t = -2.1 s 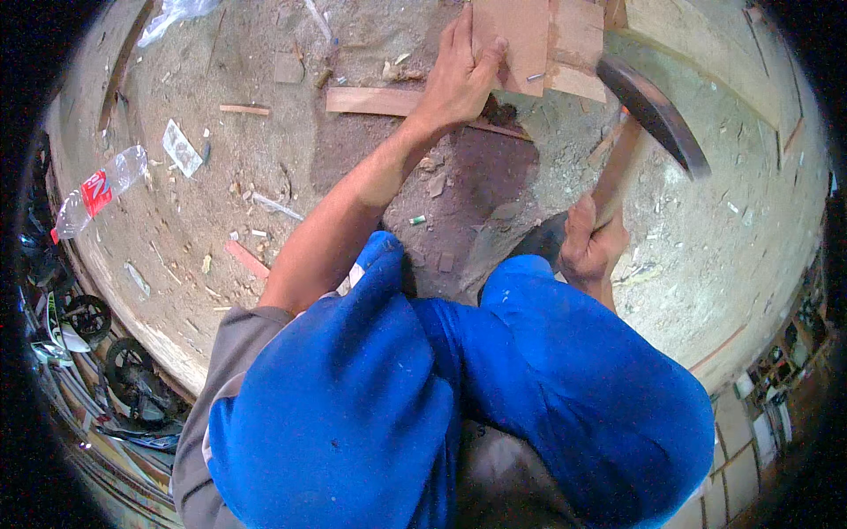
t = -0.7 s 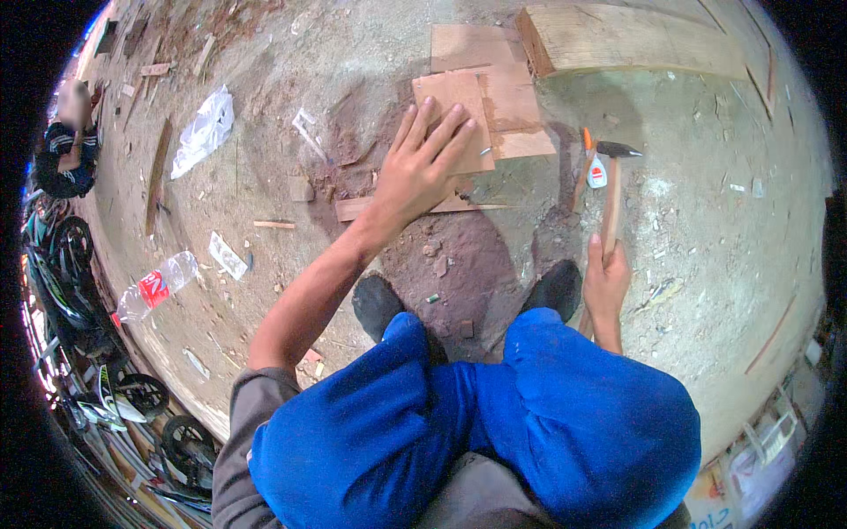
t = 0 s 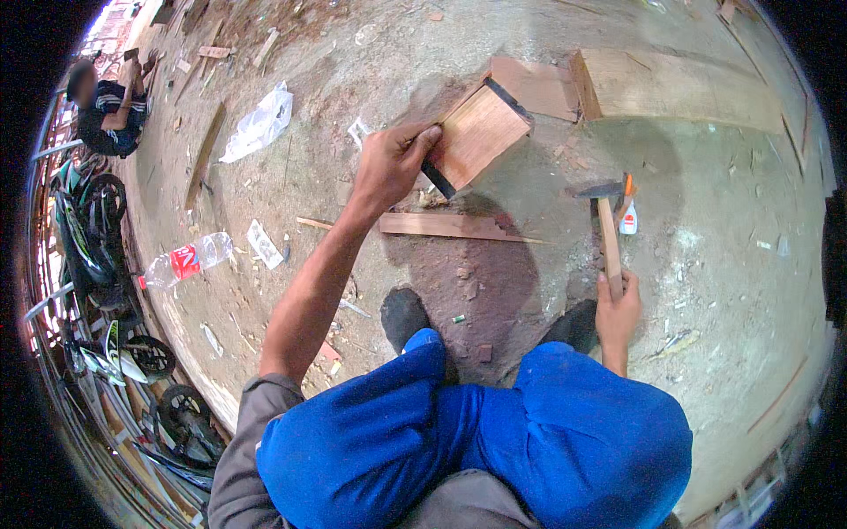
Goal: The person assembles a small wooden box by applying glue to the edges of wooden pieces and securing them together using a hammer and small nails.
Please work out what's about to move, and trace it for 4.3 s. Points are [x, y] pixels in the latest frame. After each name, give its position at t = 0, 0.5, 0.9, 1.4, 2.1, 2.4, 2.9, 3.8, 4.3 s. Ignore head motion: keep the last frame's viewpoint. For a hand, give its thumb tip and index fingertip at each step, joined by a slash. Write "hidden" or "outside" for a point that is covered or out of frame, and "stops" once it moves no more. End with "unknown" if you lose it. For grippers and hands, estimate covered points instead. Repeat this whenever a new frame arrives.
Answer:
small wooden box with plywood panels: [476, 135] [422, 130] [427, 130] [424, 132] [424, 135] stops
hammer with wooden handle: [609, 241] [616, 231] [513, 220] [523, 224] [497, 211] [512, 225] [499, 216] [493, 230] [472, 224]
left hand: [433, 131]/[433, 132] [415, 173]/[421, 142] [413, 155]/[411, 123] [409, 152]/[407, 122] [408, 154]/[408, 123] [409, 152]/[409, 121] [408, 146]/[413, 122] stops
right hand: [605, 274]/[618, 273] [601, 272]/[602, 276] [527, 267]/[538, 270] [514, 256]/[526, 255] [511, 252]/[523, 247] [514, 267]/[523, 257] [506, 258]/[515, 249] [497, 271]/[506, 258] [489, 261]/[493, 251]

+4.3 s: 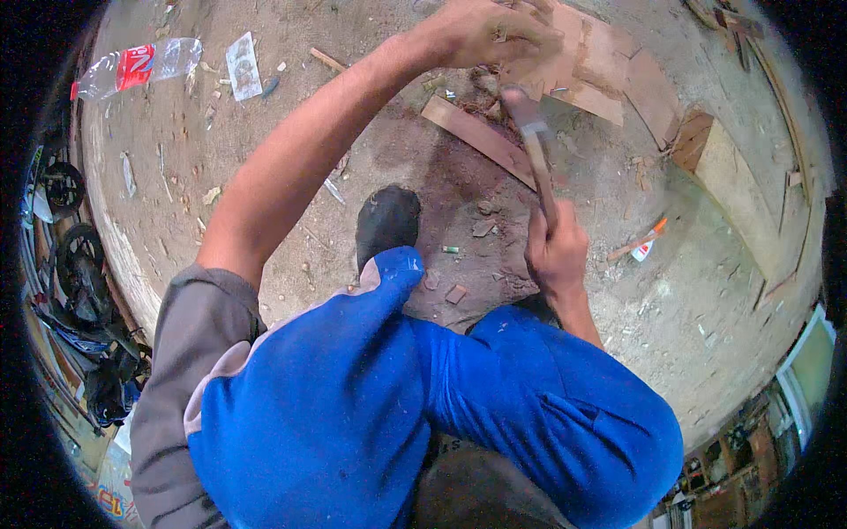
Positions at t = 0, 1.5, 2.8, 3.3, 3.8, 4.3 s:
hammer with wooden handle: [540, 169] [545, 182] [605, 215] stops
left hand: [530, 46]/[554, 38] [524, 52]/[542, 17] [513, 76]/[505, 92] [522, 76]/[526, 94] stops
right hand: [535, 214]/[541, 206] [534, 225]/[546, 223] [532, 92]/[517, 102] [529, 86]/[522, 103] stops

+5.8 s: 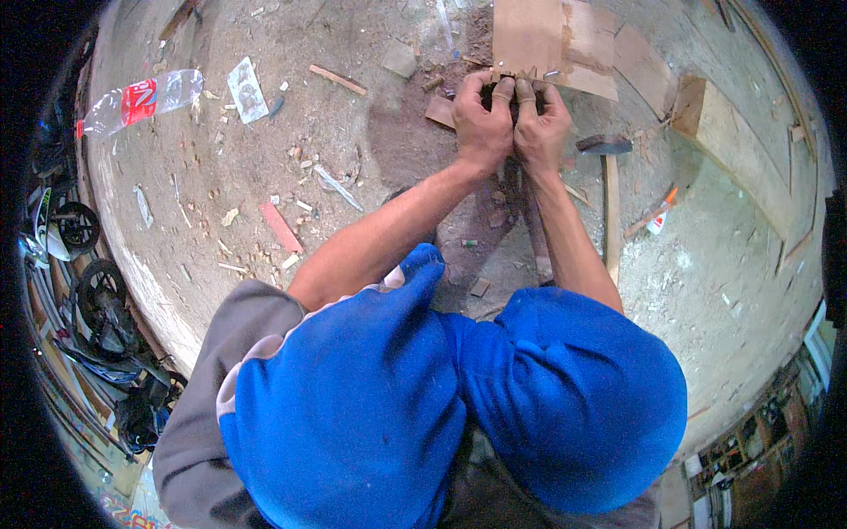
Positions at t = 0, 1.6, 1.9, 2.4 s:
left hand: [505, 79]/[500, 76] [500, 72]/[516, 82] [479, 75]/[499, 78] [499, 67]/[495, 65]
right hand: [520, 81]/[516, 83] [526, 73]/[513, 84] [528, 80]/[515, 85] [526, 95]/[522, 115]

